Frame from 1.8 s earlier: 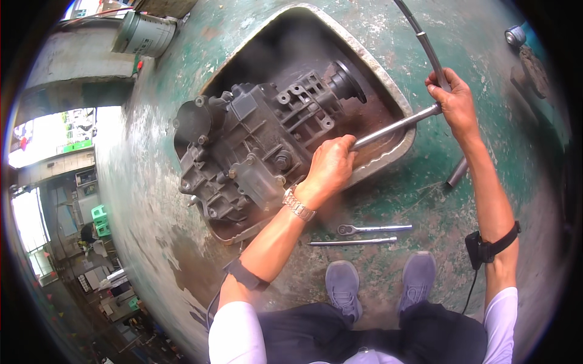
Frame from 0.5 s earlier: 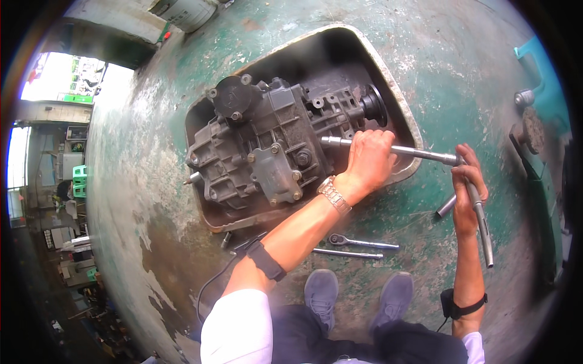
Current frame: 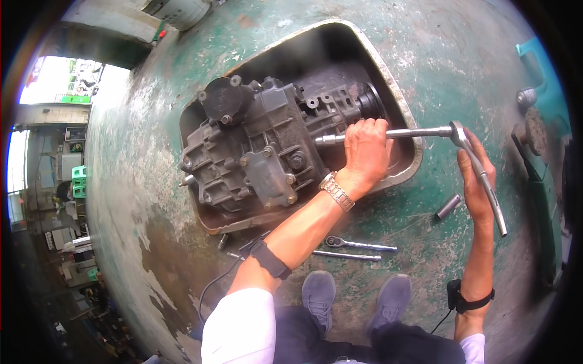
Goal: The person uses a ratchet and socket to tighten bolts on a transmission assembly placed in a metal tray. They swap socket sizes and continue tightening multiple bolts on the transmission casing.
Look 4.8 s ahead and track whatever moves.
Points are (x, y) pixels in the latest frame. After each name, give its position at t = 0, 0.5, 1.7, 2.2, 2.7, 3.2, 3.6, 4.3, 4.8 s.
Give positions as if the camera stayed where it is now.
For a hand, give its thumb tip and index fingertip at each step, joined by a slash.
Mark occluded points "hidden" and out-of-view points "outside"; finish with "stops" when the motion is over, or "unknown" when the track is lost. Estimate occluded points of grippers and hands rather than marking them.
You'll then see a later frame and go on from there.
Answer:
large ratchet wrench: (485, 178) (482, 178) (480, 148) (486, 148) (490, 218) (479, 209) (480, 199) (489, 169) (484, 116)
long steel extension bar: (395, 134) (395, 133) (389, 99) (390, 98) (422, 148) (407, 159) (404, 158) (402, 154) (401, 152)
chrome socket: (326, 141) (326, 142) (316, 114) (314, 114) (346, 147) (341, 168) stops
left hand: (389, 141)/(383, 131) (387, 140)/(383, 135) (379, 107)/(376, 95) (377, 106)/(372, 96) (413, 152)/(414, 147) (398, 166)/(399, 160) (395, 164)/(396, 159) (395, 161)/(392, 156) (401, 158)/(391, 154)
right hand: (462, 150)/(467, 130) (462, 156)/(466, 138) (465, 131)/(464, 113) (465, 120)/(461, 110) (477, 216)/(488, 184) (473, 207)/(472, 180) (476, 193)/(468, 173) (475, 148)/(467, 151) (457, 112)/(461, 117)

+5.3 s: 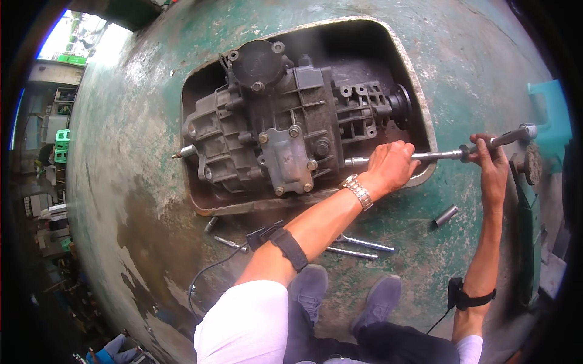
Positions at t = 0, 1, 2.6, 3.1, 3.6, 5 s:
large ratchet wrench: (499, 141) (501, 152) (495, 164) (493, 167) (492, 170) (492, 145)
left hand: (415, 162)/(406, 157) (405, 155)/(404, 153) (404, 156)/(404, 139) (406, 156)/(404, 139) (404, 159)/(403, 141) (414, 165)/(405, 160)
right hand: (481, 139)/(477, 137) (533, 128)/(515, 134) (539, 162)/(530, 140) unknown

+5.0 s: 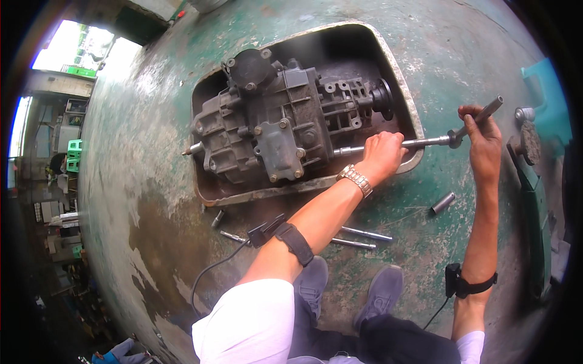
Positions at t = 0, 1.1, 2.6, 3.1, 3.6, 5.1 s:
large ratchet wrench: (475, 120) (496, 148) (484, 169) (489, 186) (482, 168) (470, 174)
long steel extension bar: (404, 144) (414, 141) (405, 129) (415, 152) (405, 152) (401, 141)
chrome socket: (343, 152) (350, 141) (338, 125) (350, 148) (345, 153) (343, 153)
left hand: (405, 152)/(396, 149) (416, 145)/(409, 142) (404, 133)/(402, 131) (414, 157)/(411, 152) (406, 158)/(402, 153) (400, 148)/(396, 141)
right hand: (468, 115)/(465, 109) (492, 143)/(490, 132) (482, 165)/(481, 157) (487, 186)/(486, 178) (479, 163)/(477, 156) (480, 191)/(473, 174)

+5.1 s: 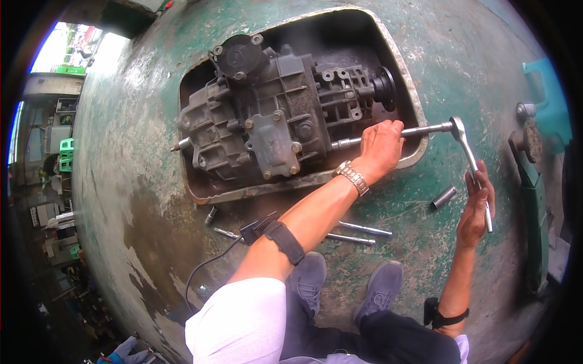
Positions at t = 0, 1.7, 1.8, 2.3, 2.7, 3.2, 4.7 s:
large ratchet wrench: (475, 171) (470, 169) (470, 168) (470, 169) (469, 168) (472, 168) (481, 199)
long steel extension bar: (403, 133) (404, 135) (404, 136) (403, 136) (404, 136) (402, 134) (429, 142)
right hand: (485, 190)/(478, 172) (469, 192)/(471, 174) (469, 192)/(471, 176) (469, 192)/(471, 178) (469, 192)/(473, 178) (469, 186)/(467, 172) (474, 217)/(476, 193)

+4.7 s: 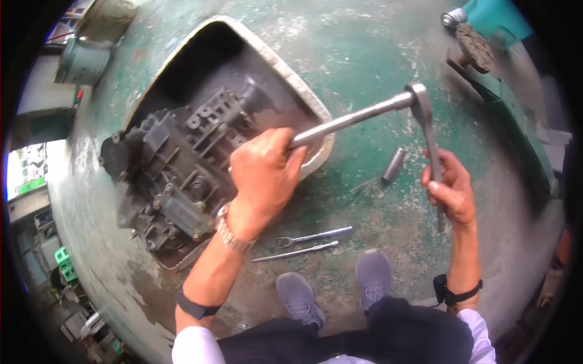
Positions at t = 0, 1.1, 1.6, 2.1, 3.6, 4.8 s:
large ratchet wrench: (433, 155) (423, 204) (422, 208) (417, 201) (403, 206) (387, 237)
long steel extension bar: (332, 126) (347, 204) (348, 207) (341, 206) (308, 221) (330, 289)
left hand: (299, 147)/(290, 142) (318, 233)/(315, 222) (312, 228)/(304, 239) (314, 235)/(294, 238) (283, 255)/(267, 258) (306, 299)/(291, 297)
right hand: (430, 182)/(424, 150) (406, 189)/(400, 180) (409, 185)/(409, 186) (400, 185)/(397, 175) (389, 209)/(396, 197) (369, 282)/(379, 271)

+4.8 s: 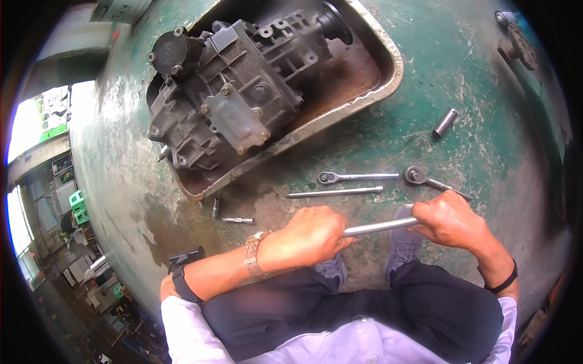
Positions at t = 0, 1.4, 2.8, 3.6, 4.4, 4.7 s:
large ratchet wrench: (437, 185) (428, 180) hidden hidden (460, 95) (449, 122)
long steel extension bar: (378, 227) (333, 153) (333, 153) (333, 153) (333, 153) hidden
chrome socket: hidden (335, 163) outside outside (319, 80) (319, 85)
left hand: (347, 239)/(330, 235) (341, 176)/(344, 159) outside outside (331, 103)/(328, 83) (331, 106)/(327, 85)
right hand: (413, 230)/(425, 221) (418, 168)/(419, 157) unknown

